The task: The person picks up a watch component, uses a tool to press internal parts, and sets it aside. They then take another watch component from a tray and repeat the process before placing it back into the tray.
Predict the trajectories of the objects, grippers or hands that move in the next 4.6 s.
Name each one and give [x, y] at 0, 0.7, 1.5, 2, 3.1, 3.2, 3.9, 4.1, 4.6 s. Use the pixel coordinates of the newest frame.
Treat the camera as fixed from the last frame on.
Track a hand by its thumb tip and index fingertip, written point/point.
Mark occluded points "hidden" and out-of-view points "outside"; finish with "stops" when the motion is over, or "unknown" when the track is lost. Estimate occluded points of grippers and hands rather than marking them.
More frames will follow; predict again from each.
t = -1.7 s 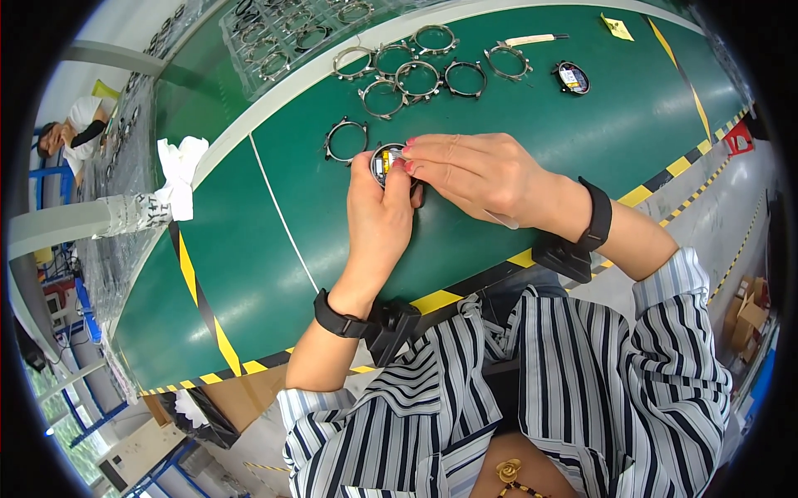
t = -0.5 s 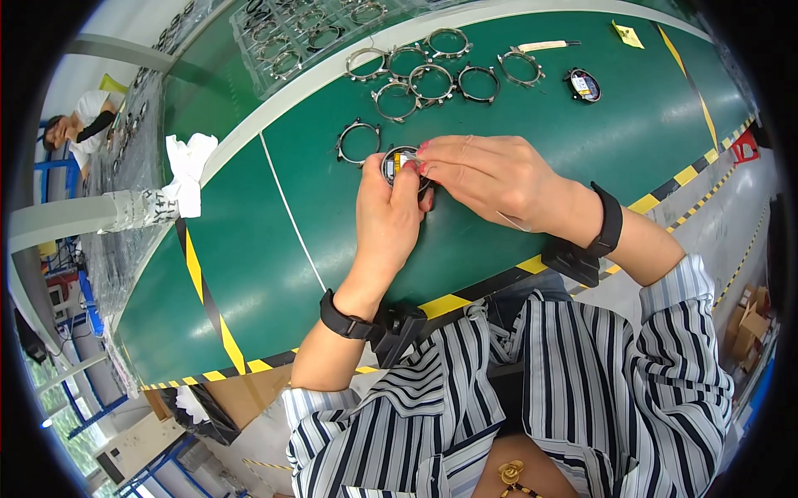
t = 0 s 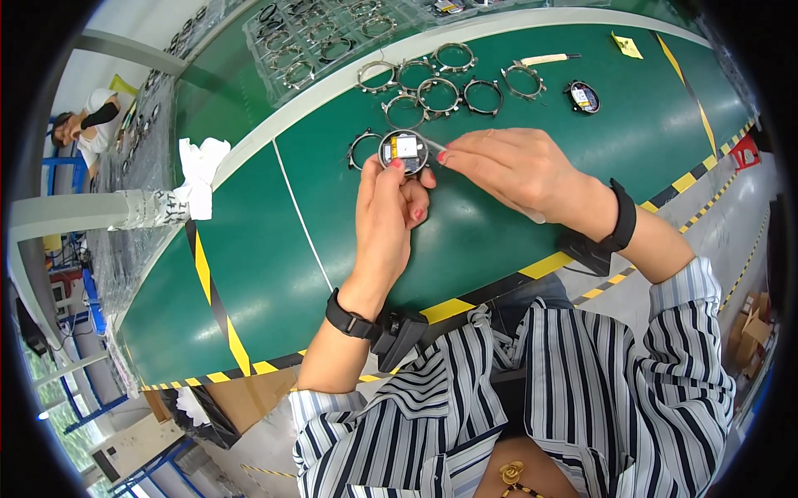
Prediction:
round watch module with battery: [404, 152] [410, 168] [413, 174] [407, 172] [395, 172] [396, 172] [402, 156] [411, 165] [407, 161]
metal watch case ring: [404, 152] [411, 170] [415, 176] [409, 174] [395, 172] [396, 172] [404, 155] [415, 164] [412, 159]
metal tweezers: [480, 178] [473, 186] [503, 226] [478, 212] [467, 216] [468, 216] [453, 189] [448, 181] [436, 162]
left hand: [402, 159]/[410, 159] [409, 165]/[414, 171] [418, 175]/[417, 180] [416, 172]/[412, 179] [359, 151]/[414, 150] [360, 152]/[415, 153] [410, 161]/[393, 120] [449, 189]/[416, 128] [441, 184]/[400, 130]
right hand: [476, 170]/[460, 154] [448, 176]/[435, 162] [457, 194]/[443, 178] [445, 184]/[432, 170] [434, 191]/[427, 181] [434, 191]/[426, 181] [438, 155]/[432, 147] [432, 172]/[428, 167] [452, 175]/[457, 179]

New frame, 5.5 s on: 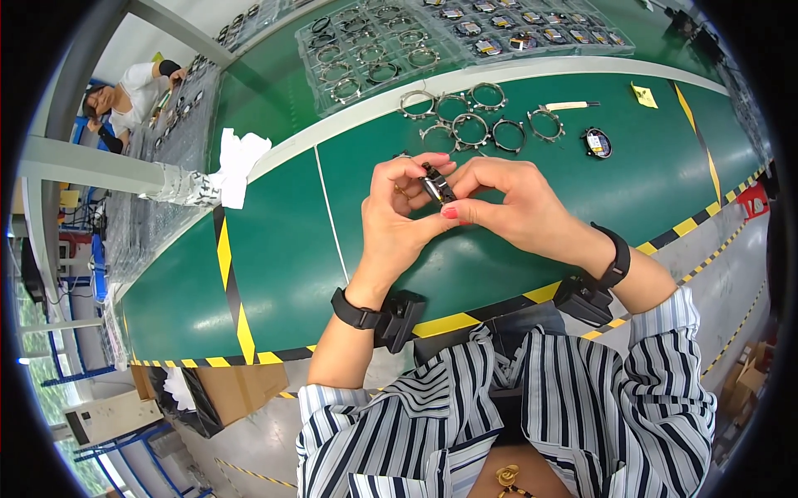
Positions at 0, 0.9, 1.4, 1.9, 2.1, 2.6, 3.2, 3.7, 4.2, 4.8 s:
round watch module with battery: [436, 186] [382, 167] [402, 165] [440, 179] [445, 181] [457, 171] outside hidden hidden hidden
metal watch case ring: [441, 184] [558, 154] [467, 238] stops
round watch module with battery: [596, 143] [596, 143] [596, 143] [596, 143] [596, 143] [596, 143] [596, 143] [596, 143] [598, 145] [450, 171]
metal watch case ring: [596, 143] [596, 143] [596, 143] [596, 143] [596, 143] [596, 143] [596, 143] [596, 143] [598, 145] [450, 171]
left hand: [462, 213]/[422, 168] [382, 164]/[376, 145] [359, 152]/[402, 139] [419, 173]/[425, 143] [431, 180]/[424, 146] [438, 203]/[399, 153] [411, 202]/[397, 169] [455, 225]/[454, 207] [404, 168]/[402, 174] [439, 180]/[454, 175]
right hand: [456, 212]/[457, 195] [568, 144]/[548, 143] [476, 203]/[471, 181] [455, 188]/[438, 151] [455, 179]/[438, 147] [461, 150]/[457, 149] outside [563, 166]/[557, 162] [609, 153]/[608, 143] [486, 192]/[486, 174]

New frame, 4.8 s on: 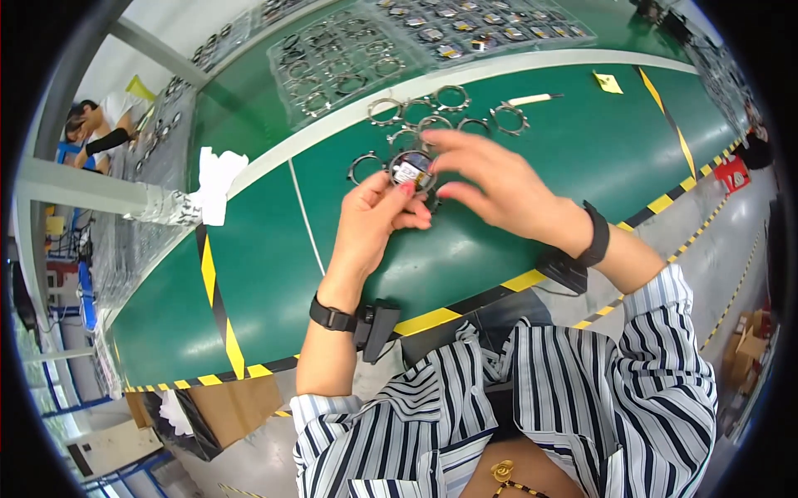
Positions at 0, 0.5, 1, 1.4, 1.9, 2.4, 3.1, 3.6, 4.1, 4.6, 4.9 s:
round watch module with battery: [411, 172] [325, 158] [402, 184] [396, 189] [392, 188] [405, 196] [414, 203] [415, 206] [408, 204] [404, 198] [402, 196]
metal watch case ring: [411, 172] [325, 158] [402, 184] [396, 189] [392, 188] [405, 196] [415, 205] [415, 208] [409, 206] [405, 201] [403, 197]
metal tweezers: [498, 184] [501, 186] [491, 183] [515, 162] [514, 206] [544, 149] [471, 217] [476, 238] [476, 244] [473, 236] [465, 245]
left hand: [401, 181]/[416, 176] [318, 164]/[317, 152] [407, 189]/[406, 172] [403, 186]/[403, 174] [398, 183]/[398, 172] [407, 190]/[410, 188] [416, 194]/[420, 198] [416, 197]/[423, 202] [413, 202]/[413, 211] [413, 198]/[415, 205] [407, 195]/[416, 198]
right hand: [447, 188]/[445, 171] [518, 195]/[500, 183] [523, 198]/[511, 190] [544, 181]/[529, 170] [551, 192]/[542, 187] [512, 172]/[500, 162] [451, 215]/[437, 200] [455, 223]/[439, 210] [445, 221]/[432, 209] [438, 213]/[424, 201] [435, 215]/[417, 197]

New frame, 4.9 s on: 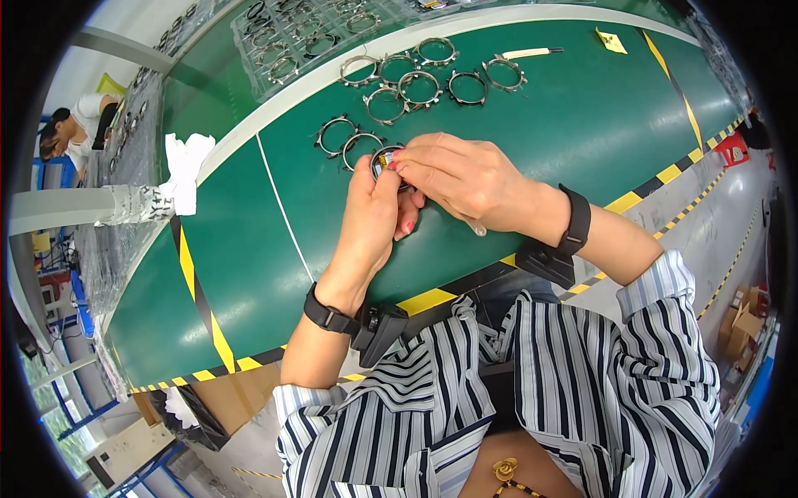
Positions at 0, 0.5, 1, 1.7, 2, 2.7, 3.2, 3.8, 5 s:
round watch module with battery: [389, 163] [382, 161] [392, 161] [401, 140] [417, 155] [400, 150] [413, 171] [393, 148] [398, 154]
metal watch case ring: [390, 164] [382, 162] [393, 163] [402, 140] [421, 153] [403, 147] [453, 150] [537, 145] [555, 106]
metal tweezers: [464, 218] hidden hidden [465, 172] stops
left hand: [395, 162]/[405, 164] [377, 155]/[391, 161] [397, 160]/[412, 166] [398, 147]/[401, 111] [438, 184]/[408, 125] [417, 176]/[388, 121] [424, 197]/[406, 138] [393, 158]/[385, 121] [401, 161]/[385, 154]
right hand: [428, 184]/[406, 164] [432, 193]/[417, 175] [431, 170]/[418, 153] [476, 181]/[474, 150] [425, 181]/[431, 160] [448, 164]/[461, 161] [443, 173]/[458, 177] [544, 129]/[541, 139] [424, 153]/[429, 156]

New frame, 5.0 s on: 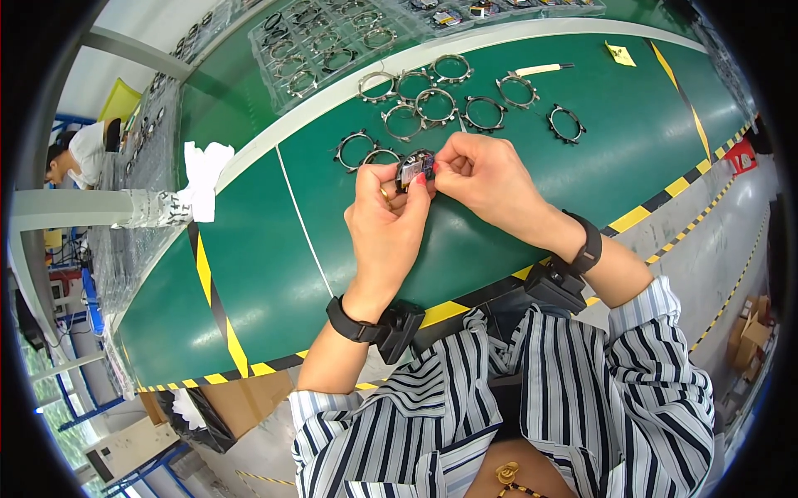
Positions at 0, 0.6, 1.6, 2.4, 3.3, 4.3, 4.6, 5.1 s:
left hand: [418, 177]/[402, 170] [410, 173]/[406, 165] [415, 177]/[407, 170] [415, 176]/[408, 172] [416, 175]/[411, 172] [421, 178]/[420, 172] [419, 176]/[423, 165] [424, 181]/[429, 170]
right hand: [440, 169]/[445, 172] [448, 162]/[447, 168] [447, 175]/[447, 181] [444, 173]/[449, 178] [451, 171]/[452, 177] [454, 131]/[458, 139] [462, 129]/[462, 139] [452, 160]/[451, 162]

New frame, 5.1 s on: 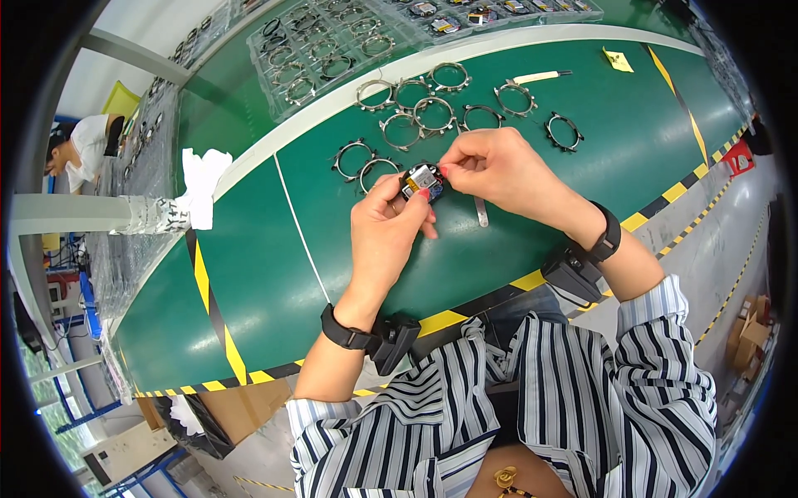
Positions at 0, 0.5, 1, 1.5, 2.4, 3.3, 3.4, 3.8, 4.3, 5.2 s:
round watch module with battery: [423, 182] [424, 187] [427, 197] [431, 193] [424, 186] [424, 189] [424, 189] [421, 188] [415, 182] [437, 169]
left hand: [423, 191]/[428, 179] [426, 195]/[431, 194] [431, 204]/[433, 203] [431, 199]/[438, 196] [422, 193]/[430, 190] [424, 198]/[432, 192] [422, 196]/[431, 191] [417, 191]/[427, 187] [415, 187]/[423, 180] [423, 197]/[428, 171]
right hand: [451, 170]/[449, 171] [452, 156]/[453, 157] [443, 184]/[447, 175] [450, 170]/[455, 166] [460, 159]/[460, 169] [449, 179]/[461, 177] [451, 180]/[463, 177] [465, 206]/[473, 201] [485, 172]/[486, 175] [448, 131]/[452, 137]

